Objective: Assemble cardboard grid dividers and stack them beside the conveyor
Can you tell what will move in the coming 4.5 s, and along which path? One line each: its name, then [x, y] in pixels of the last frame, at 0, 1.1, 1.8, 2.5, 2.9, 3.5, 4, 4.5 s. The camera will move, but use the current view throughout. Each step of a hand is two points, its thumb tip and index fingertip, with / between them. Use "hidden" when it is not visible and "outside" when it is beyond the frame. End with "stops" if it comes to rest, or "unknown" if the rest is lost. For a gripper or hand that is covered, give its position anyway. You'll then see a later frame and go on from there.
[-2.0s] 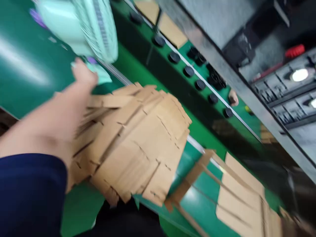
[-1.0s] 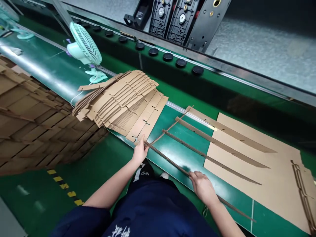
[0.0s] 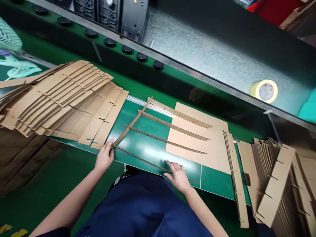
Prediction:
cardboard grid divider: [160, 138] [160, 143] [139, 143] [162, 140] stops
left hand: [112, 150]/[112, 139] [148, 160]/[147, 155] [126, 177]/[113, 175] [136, 149]/[129, 144] [136, 150]/[130, 145] [137, 150]/[131, 146] stops
right hand: [165, 174]/[165, 164] [196, 170]/[195, 151] [220, 170]/[214, 168] [209, 135]/[206, 131] [203, 125]/[200, 123] [199, 132]/[196, 130] [198, 143]/[195, 140] [201, 165]/[199, 162]

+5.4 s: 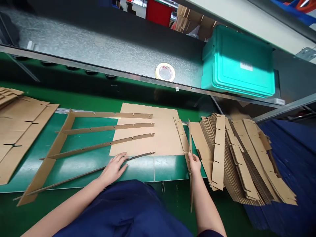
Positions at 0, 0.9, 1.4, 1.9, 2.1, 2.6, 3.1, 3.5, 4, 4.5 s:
cardboard grid divider: [94, 144] [103, 143] [98, 138] [98, 138] [98, 138] [98, 138] [98, 140] [104, 138] stops
slotted cardboard strip: [191, 165] [182, 137] [181, 140] stops
creased slotted cardboard strip: [17, 135] [17, 135] [2, 138] [7, 133] [7, 132] [120, 161] [176, 134] [160, 129] [153, 130] [156, 132]
left hand: [126, 164]/[128, 158] [84, 167]/[89, 162] [10, 162]/outside [3, 156]/outside outside [87, 170]/[89, 170] [148, 160]/[149, 156] [148, 163]/[150, 163] [149, 164]/[150, 164] [148, 141]/[150, 140]
right hand: [189, 153]/[192, 154] [179, 139]/[185, 137] unknown

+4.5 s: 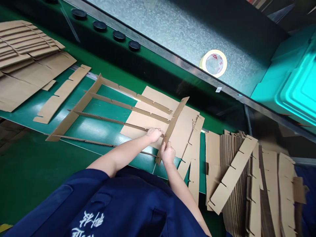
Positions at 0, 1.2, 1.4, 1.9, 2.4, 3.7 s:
left hand: [160, 134]/[161, 134] [164, 131]/[163, 130] [162, 120]/[164, 120] [165, 117]/[165, 117] [165, 105]/[167, 107] [167, 111]/[169, 111]
right hand: [164, 143]/[165, 146] [170, 123]/[172, 121] [169, 124]/[170, 121] [169, 125]/[173, 120] [171, 118]/[173, 115] [168, 122]/[172, 118]

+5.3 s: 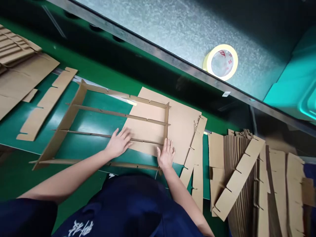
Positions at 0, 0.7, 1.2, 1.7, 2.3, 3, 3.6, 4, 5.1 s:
cardboard grid divider: [114, 126] [115, 131] [130, 136] [130, 136] [111, 128] [113, 129] [109, 130] [109, 131] [106, 132]
slotted cardboard strip: [47, 103] [47, 103] [54, 100] [51, 97] [168, 129] [151, 130] [146, 132] [147, 133] [141, 134]
left hand: [132, 141]/[136, 132] [122, 160]/[126, 150] [32, 134]/[25, 127] [33, 125]/[32, 125] [111, 156]/[111, 140] [113, 152]/[113, 138] stops
right hand: [158, 148]/[166, 139] [181, 163]/[189, 157] unknown

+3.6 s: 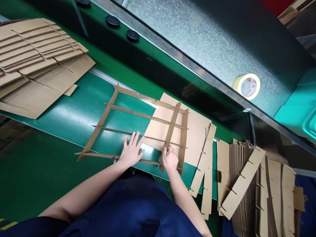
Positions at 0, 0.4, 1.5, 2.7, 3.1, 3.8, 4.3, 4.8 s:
cardboard grid divider: [138, 128] [140, 129] [140, 130] [141, 133] [139, 134] [130, 131] [130, 131] [124, 129]
slotted cardboard strip: [170, 134] [170, 135] [168, 136] [166, 137] [165, 137] [163, 130] stops
slotted cardboard strip: hidden hidden hidden hidden hidden [52, 80] [68, 99] [164, 121]
slotted cardboard strip: hidden hidden hidden hidden hidden hidden [83, 84] [76, 99]
left hand: [144, 149]/[144, 136] [145, 149]/[145, 136] [144, 149]/[145, 136] [144, 149]/[145, 136] [144, 150]/[145, 135] [46, 103]/[33, 91] [68, 125]/[55, 118] [119, 150]/[119, 136]
right hand: [167, 147]/[169, 145] [172, 125]/[176, 120] [169, 127]/[173, 119] [169, 117]/[171, 112] [167, 131]/[172, 123] unknown

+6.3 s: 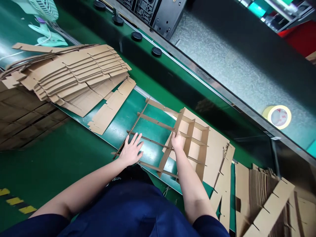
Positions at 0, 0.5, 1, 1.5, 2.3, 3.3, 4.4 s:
cardboard grid divider: [165, 140] [167, 142] [169, 140] hidden hidden [170, 145] hidden
slotted cardboard strip: [114, 105] [114, 105] [114, 105] [114, 105] [114, 105] [114, 103] [160, 133]
left hand: [144, 151]/[144, 143] [144, 150]/[144, 141] [150, 132]/[152, 123] unknown
right hand: [175, 132]/[177, 131] [176, 133]/[181, 130] [177, 127]/[176, 130] [176, 128]/[179, 128] [173, 124]/[178, 121] [159, 150]/[163, 140] [154, 141]/[160, 136]

